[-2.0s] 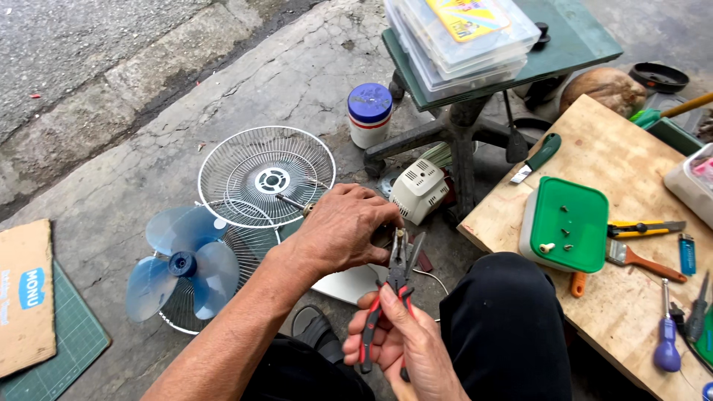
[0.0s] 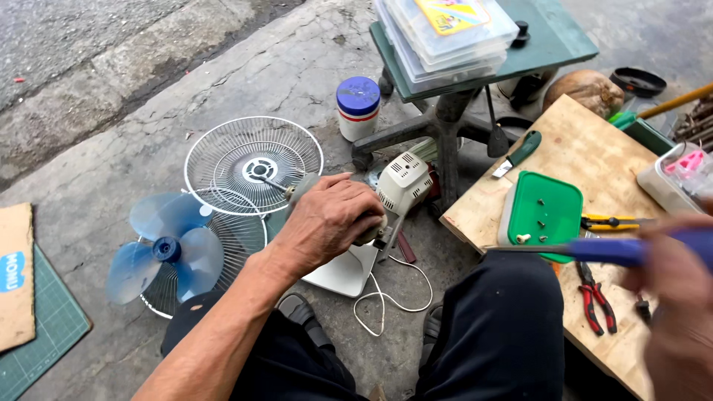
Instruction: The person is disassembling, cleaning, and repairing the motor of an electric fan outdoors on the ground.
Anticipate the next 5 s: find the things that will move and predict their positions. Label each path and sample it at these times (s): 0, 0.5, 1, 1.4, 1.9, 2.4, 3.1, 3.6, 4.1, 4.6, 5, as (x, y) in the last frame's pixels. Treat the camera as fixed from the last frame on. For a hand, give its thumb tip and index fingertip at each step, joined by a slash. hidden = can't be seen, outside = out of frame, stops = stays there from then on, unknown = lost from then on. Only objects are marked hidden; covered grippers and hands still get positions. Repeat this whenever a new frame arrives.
purple-handled screwdriver: (613, 251) (445, 192) (443, 194) (429, 199) (424, 195) (419, 197) (453, 226) (425, 234) (436, 248) (447, 247) (450, 220)
left hand: (382, 216)/(376, 214) (380, 216)/(370, 215) (381, 218)/(370, 216) (381, 219)/(370, 217) (380, 220)/(369, 217) (384, 218)/(374, 219) (392, 226)/(381, 229) (390, 225)/(380, 231) (386, 224)/(378, 230) (397, 224)/(386, 228) (399, 222)/(388, 228)
right hand: (674, 214)/(701, 193) (431, 177)/(447, 142) (427, 179)/(440, 150) (408, 195)/(411, 162) (390, 193)/(416, 168) (390, 198)/(416, 175) (434, 224)/(432, 237) (457, 175)/(443, 238) (444, 203)/(444, 254) (427, 249)/(453, 230) (427, 241)/(444, 219)

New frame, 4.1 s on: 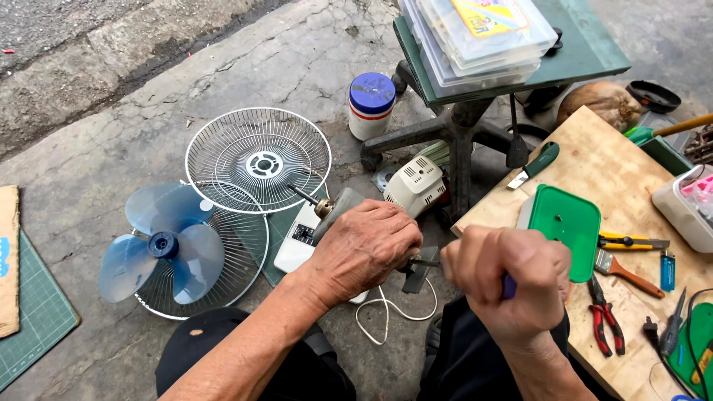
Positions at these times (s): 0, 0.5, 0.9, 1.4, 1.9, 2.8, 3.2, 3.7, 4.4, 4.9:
purple-handled screwdriver: (474, 274) (486, 275) (501, 262) (486, 285) (500, 288) (498, 285) (503, 258) (488, 281) (494, 290) (490, 269)
left hand: (417, 242)/(407, 248) (428, 243)/(415, 246) (430, 241)/(418, 246) (414, 255)/(434, 240) (422, 247)/(424, 239) (423, 256)/(422, 246) (419, 257)/(422, 246) (417, 254)/(417, 247) (410, 257)/(418, 249) (416, 256)/(422, 246)
right hand: (510, 238)/(500, 291) (466, 277)/(495, 257) (470, 269)/(489, 246) (469, 260)/(468, 249) (475, 274)/(461, 258) (484, 266)/(456, 252) (474, 255)/(462, 227) (479, 266)/(449, 251) (485, 272)/(442, 245) (468, 237)/(474, 230)

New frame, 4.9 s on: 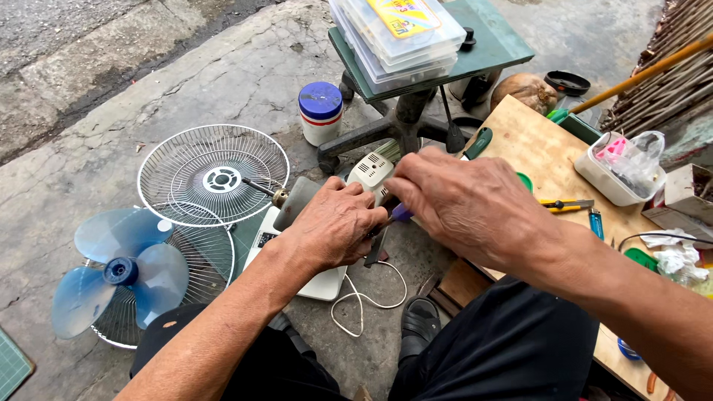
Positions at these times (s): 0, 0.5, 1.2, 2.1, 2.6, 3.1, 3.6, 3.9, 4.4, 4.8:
purple-handled screwdriver: (401, 212) (397, 213) (482, 203) (587, 267) (574, 268) stops
grey fan motor: (309, 207) (310, 207) (311, 208) (322, 214) (322, 214) (322, 214) (322, 214) (322, 214) (319, 207) (317, 206)
yellowish gearbox cover with gear shaft: hidden hidden hidden hidden hidden hidden (364, 225) (358, 223) (368, 220) (378, 212)
left hand: (368, 237)/(372, 227) (367, 237)/(365, 229) (373, 236)/(369, 230) (516, 208)/(518, 203) (520, 196)/(519, 191) (431, 283)/(434, 282) (337, 292)/(341, 290) (334, 289)/(338, 283) (343, 211)/(261, 203) (345, 211)/(261, 204)
right hand: (394, 199)/(402, 195) (411, 216)/(383, 207) (486, 214)/(480, 206) (578, 280)/(591, 267) (567, 284)/(579, 274) (588, 228)/(587, 221) (374, 231)/(373, 216) (370, 221)/(368, 215) (380, 219)/(378, 213) (391, 213)/(389, 204)

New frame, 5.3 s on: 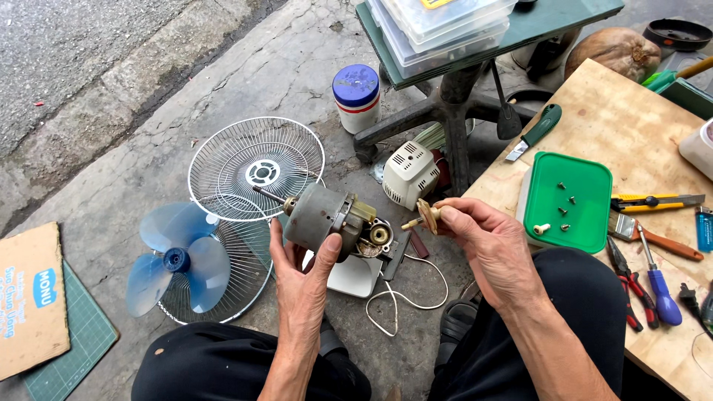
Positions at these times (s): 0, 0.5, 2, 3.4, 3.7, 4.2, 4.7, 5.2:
yellowish gearbox cover with gear shaft: (427, 216) (443, 213) (461, 201) (451, 112) (452, 112) (465, 113) (479, 119) (472, 124)
left hand: (333, 239)/(270, 220) (323, 245)/(282, 221) (325, 244)/(294, 217) (258, 196)/(268, 192) (270, 181)/(274, 187) (265, 184)/(276, 184) (269, 174)/(273, 192) (259, 184)/(273, 179)
right hand: (444, 213)/(434, 208) (458, 215)/(442, 205) (476, 209)/(460, 204) (471, 113)/(460, 114) (470, 116)/(459, 119) (484, 118)/(472, 125) (498, 122)/(484, 129) (491, 125)/(476, 133)

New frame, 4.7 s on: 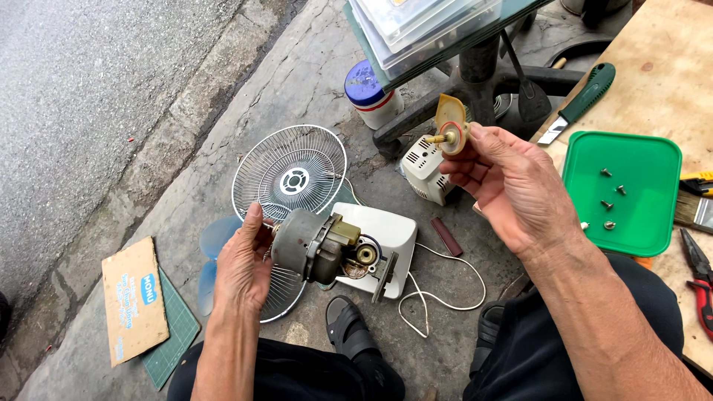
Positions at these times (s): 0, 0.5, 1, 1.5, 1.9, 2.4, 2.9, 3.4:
yellowish gearbox cover with gear shaft: (450, 128) (444, 135) (437, 144) (449, 158) (456, 163) (450, 163) stops
left hand: (256, 207)/(268, 220) (246, 219)/(265, 209) (250, 210)/(268, 220) (250, 214)/(262, 221) (247, 213)/(261, 222) stops
right hand: (472, 129)/(459, 138) (464, 134)/(451, 143) (457, 144)/(445, 150) (468, 160)/(455, 161) (475, 165)/(459, 172) (468, 167)/(453, 165) (466, 168)/(449, 169) (472, 164)/(453, 167)

